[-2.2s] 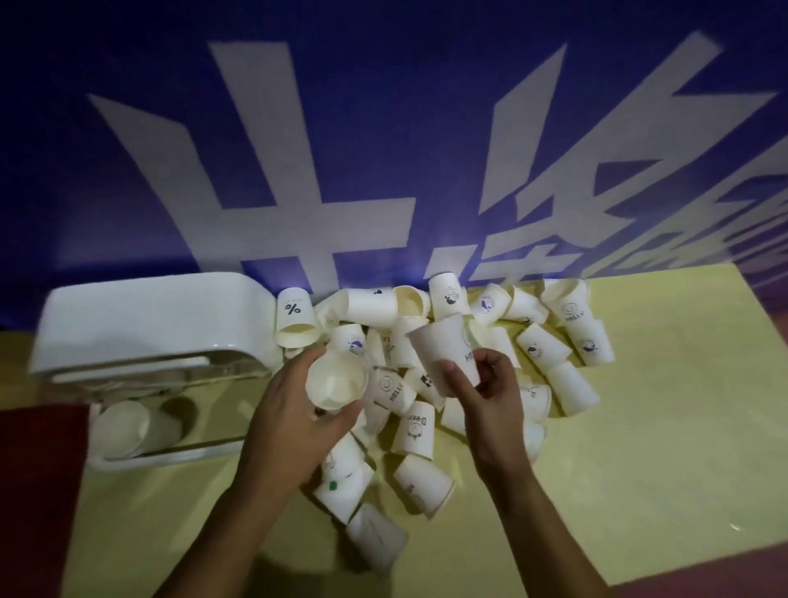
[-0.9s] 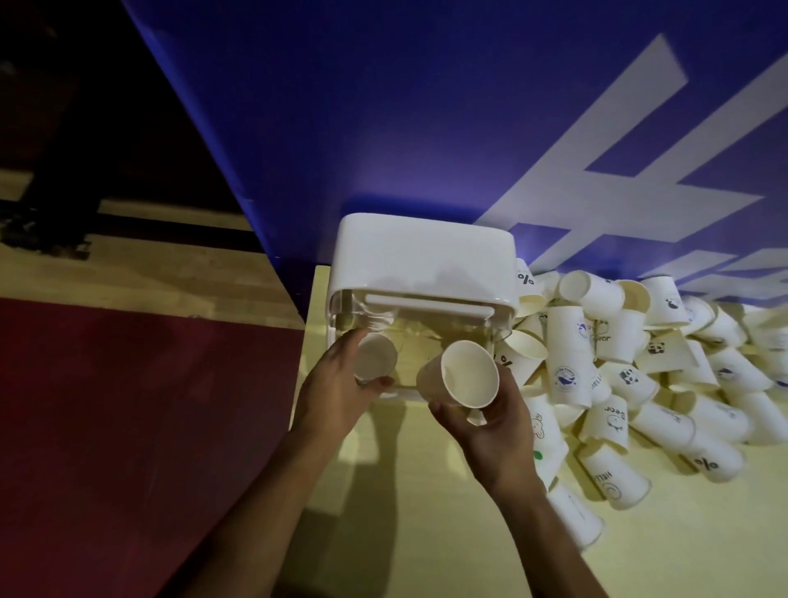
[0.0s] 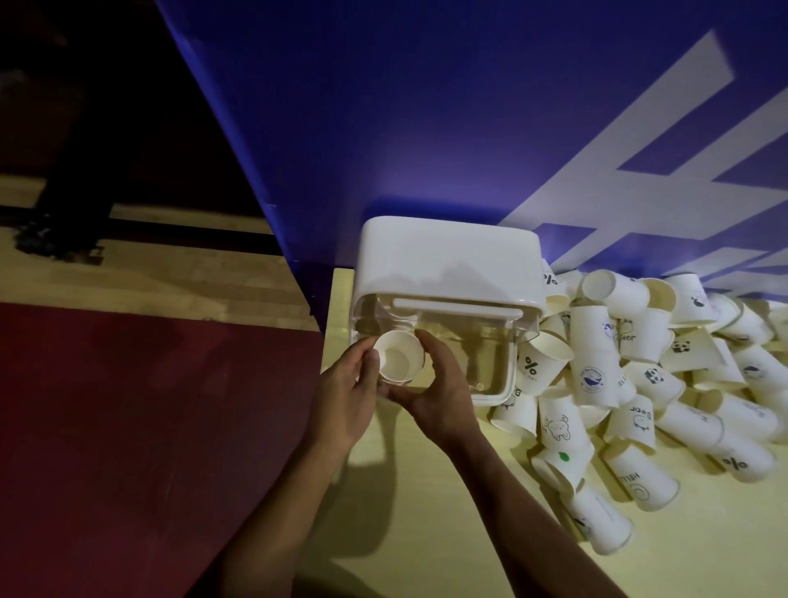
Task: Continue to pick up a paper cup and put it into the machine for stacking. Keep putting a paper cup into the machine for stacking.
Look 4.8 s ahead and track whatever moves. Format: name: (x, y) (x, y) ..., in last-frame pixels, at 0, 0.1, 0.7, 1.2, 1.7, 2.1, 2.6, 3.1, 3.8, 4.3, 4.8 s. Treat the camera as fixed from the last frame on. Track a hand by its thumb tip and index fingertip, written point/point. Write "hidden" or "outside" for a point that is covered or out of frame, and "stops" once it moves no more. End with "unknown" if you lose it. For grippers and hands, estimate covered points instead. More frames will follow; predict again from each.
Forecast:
paper cup with green print: (564, 466) (564, 466) (564, 466) (564, 466) (564, 466) (571, 481) (559, 505) (485, 445) (399, 360) (398, 361) hidden
paper cup with faint lettering: (600, 520) (600, 520) (600, 520) (600, 520) (600, 520) (600, 520) (613, 528) (579, 470) (483, 389) (488, 377) (405, 354)
left hand: (373, 351)/(377, 334) (371, 354)/(380, 337) (375, 362)/(373, 340) (544, 453)/(540, 420) (596, 496)/(540, 450) (589, 513)/(552, 475) (592, 531)/(547, 468) (517, 475)/(475, 414) (421, 392)/(393, 337) (412, 390)/(393, 335) (396, 391)/(369, 330)
right hand: (375, 391)/(411, 335) (378, 390)/(417, 332) (387, 387)/(425, 332) (554, 464)/(572, 438) (636, 561)/(659, 523) (612, 575)/(639, 511) (617, 566)/(635, 510) (578, 502)/(597, 438) (467, 413)/(501, 358) (467, 407)/(510, 361) (383, 382)/(412, 329)

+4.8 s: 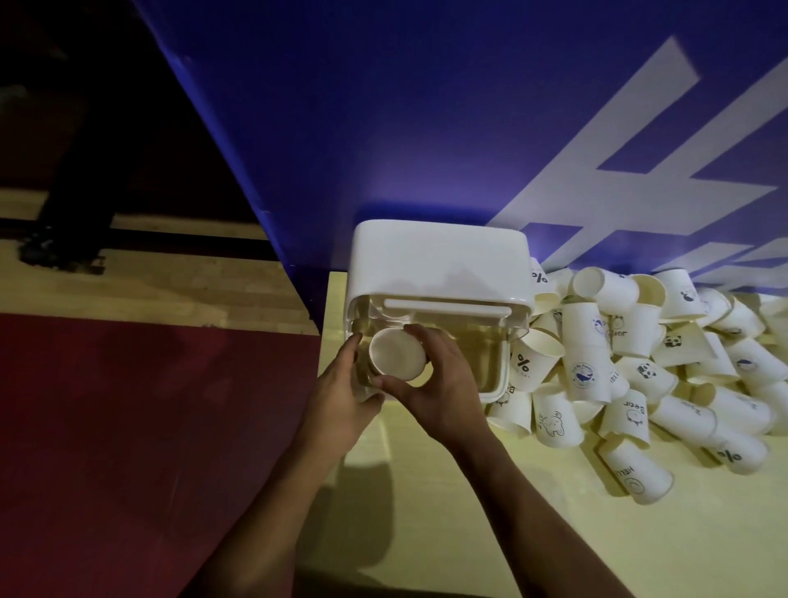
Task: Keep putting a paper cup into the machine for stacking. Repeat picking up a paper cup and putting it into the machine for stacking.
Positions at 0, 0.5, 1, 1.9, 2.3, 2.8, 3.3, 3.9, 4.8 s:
paper cup with blue logo: (587, 374) (587, 374) (587, 374) (596, 352) (681, 371) (734, 376) (710, 378) (447, 389) (329, 388)
white paper cup: (771, 407) (771, 407) (771, 407) (771, 407) (771, 407) (787, 410) outside (535, 379) (393, 358)
left hand: (390, 391)/(362, 332) (384, 396)/(377, 336) (457, 391)/(473, 360) (629, 381)/(590, 335) (716, 404)/(692, 341) (770, 415)/(763, 354) (738, 418)/(740, 354) (465, 422)/(447, 356) (350, 421)/(325, 365)
right hand: (375, 381)/(403, 329) (373, 382)/(396, 332) (495, 408)/(506, 382) (753, 452)/(749, 440) outside (786, 431)/outside outside (525, 408)/(561, 349) (371, 386)/(402, 333)

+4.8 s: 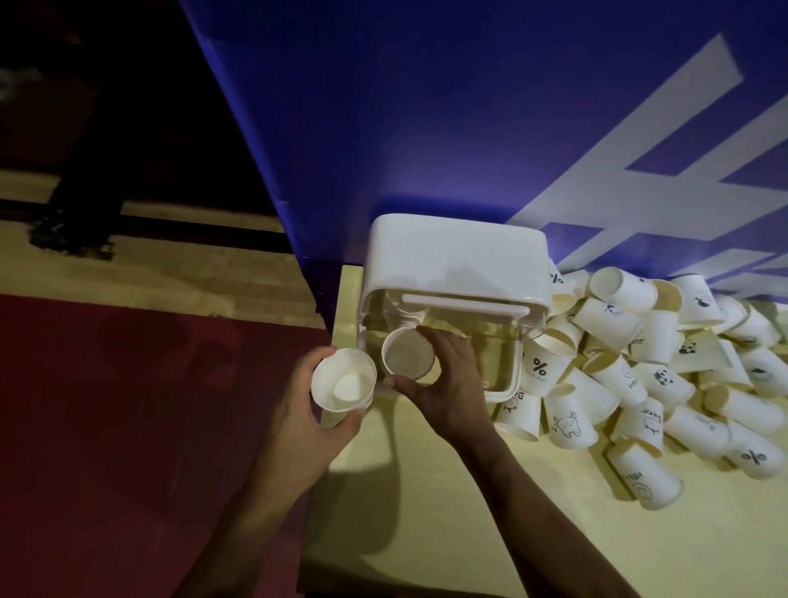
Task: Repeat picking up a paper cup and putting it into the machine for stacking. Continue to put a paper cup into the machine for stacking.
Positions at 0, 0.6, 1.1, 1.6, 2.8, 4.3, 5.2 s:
paper cup with blue logo: (343, 381) (392, 356) (415, 350) (408, 351) hidden (524, 355) hidden
paper cup with black drawing: (655, 337) (655, 337) (655, 337) (655, 337) (659, 322) (629, 367) (402, 348)
paper cup with panda print: (698, 351) (698, 351) (698, 351) (698, 351) (698, 351) (739, 364) (487, 368)
left hand: (365, 415)/(342, 358) (410, 384)/(386, 325) (429, 373)/(407, 319) (418, 380)/(400, 327) (707, 338)/(661, 320) (681, 406)/(657, 341) (427, 383)/(410, 325)
right hand: (385, 381)/(417, 329) (444, 356)/(441, 335) (423, 361)/(432, 330) (417, 360)/(426, 331) outside (738, 377)/(759, 343) (460, 394)/(498, 337)

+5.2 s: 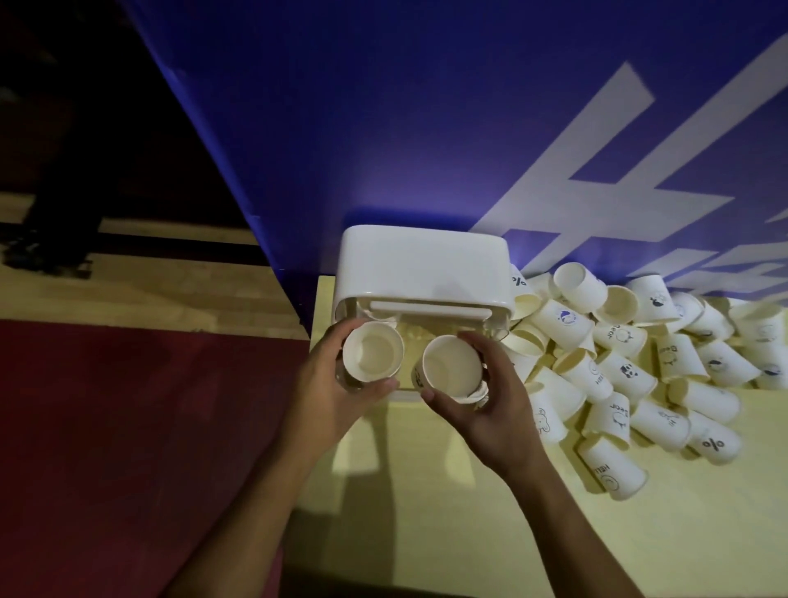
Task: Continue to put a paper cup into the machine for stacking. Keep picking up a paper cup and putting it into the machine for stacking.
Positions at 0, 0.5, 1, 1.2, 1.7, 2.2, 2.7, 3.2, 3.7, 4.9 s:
paper cup with panda print: (449, 367) (443, 370) (386, 358) (377, 357) stops
paper cup with dark logo: (653, 300) (653, 300) (653, 300) (653, 300) (653, 300) (653, 300) (653, 300) (653, 300) (671, 305) (648, 342)
left hand: (394, 385)/(375, 329) (397, 384)/(375, 328) (387, 392)/(369, 335) (374, 386)/(357, 333) (364, 392)/(361, 336) (377, 388)/(377, 356) (648, 372)/(637, 339) (710, 329)/(678, 293) (690, 319)/(655, 287) (671, 360)/(629, 314)
right hand: (424, 393)/(460, 338) (425, 396)/(465, 343) (365, 386)/(400, 330) (360, 378)/(390, 331) (369, 373)/(393, 331) (451, 381)/(456, 359) (684, 400)/(678, 379) (760, 392)/(755, 375) (779, 374)/(770, 364) (764, 346)/outside

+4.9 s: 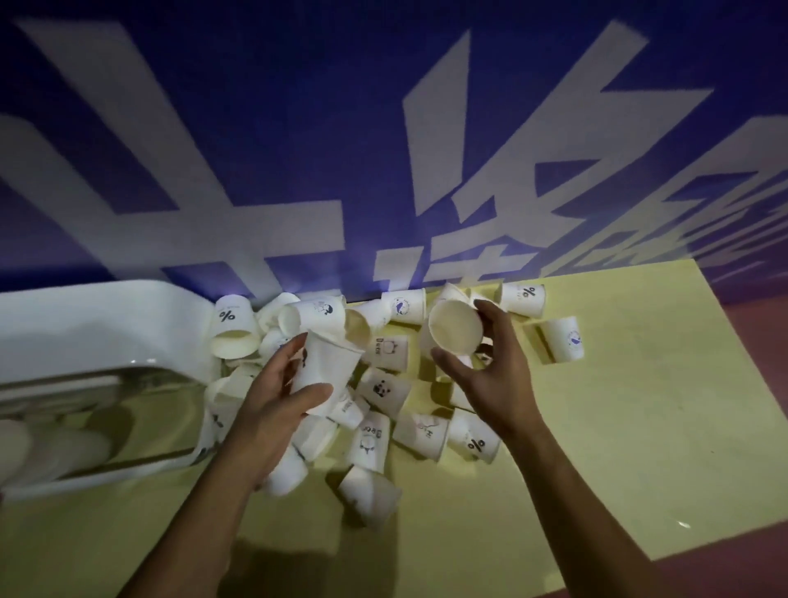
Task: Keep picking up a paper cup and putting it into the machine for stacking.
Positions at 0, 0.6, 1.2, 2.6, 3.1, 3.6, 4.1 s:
paper cup with dark logo: (325, 370) (52, 526) (28, 530) (135, 439) (152, 436) stops
paper cup with HELLO print: (452, 330) (159, 446) (148, 437) hidden hidden hidden hidden
paper cup with percent sign: (228, 410) (228, 410) (228, 410) (228, 410) (228, 410) (231, 397) (260, 435)
left hand: (333, 390)/(315, 338) (52, 560)/(35, 476) (39, 576)/outside (149, 459)/(125, 409) (161, 462)/(141, 409) (130, 496)/(104, 446) (199, 491)/(185, 430)
right hand: (433, 352)/(473, 303) (120, 493)/(169, 419) (117, 471)/(150, 409) (142, 443)/(150, 410) (158, 447)/(169, 404) (190, 425)/(253, 382) (226, 458)/(269, 413)

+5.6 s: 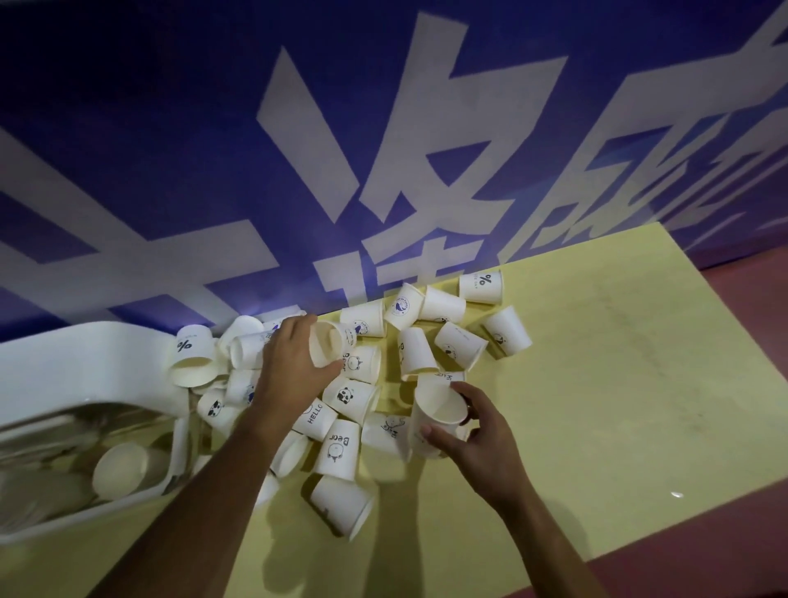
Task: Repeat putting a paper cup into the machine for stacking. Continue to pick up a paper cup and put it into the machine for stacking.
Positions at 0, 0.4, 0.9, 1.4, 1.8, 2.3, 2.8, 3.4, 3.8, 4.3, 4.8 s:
paper cup with percent sign: (437, 417) (363, 431) (167, 493) (126, 502) (152, 493) (70, 486) (112, 472) (120, 471) stops
white paper cup: (329, 343) (258, 407) (44, 526) (35, 495) (107, 474) hidden hidden hidden hidden hidden hidden
paper cup with Deer print: (359, 363) (359, 363) (359, 363) (359, 363) (359, 363) (359, 363) (359, 363) (359, 363) (359, 363) (365, 352) (378, 337)
left hand: (343, 363)/(314, 319) (284, 426)/(246, 375) (85, 545)/(47, 485) (58, 512)/(46, 464) (128, 498)/(109, 449) (96, 505)/(76, 454) (73, 483)/(93, 454) (77, 496)/(84, 465) (271, 435)/(273, 405) (373, 370)/(368, 327) (399, 354)/(366, 321)
right hand: (425, 429)/(447, 389) (346, 447)/(372, 401) (139, 525)/(170, 463) (99, 529)/(128, 475) (127, 518)/(149, 467) (47, 525)/(64, 466) (66, 512)/(109, 450) (108, 494)/(145, 436) (314, 439)/(338, 403) (456, 411)/(462, 389) (504, 323)/(527, 308)

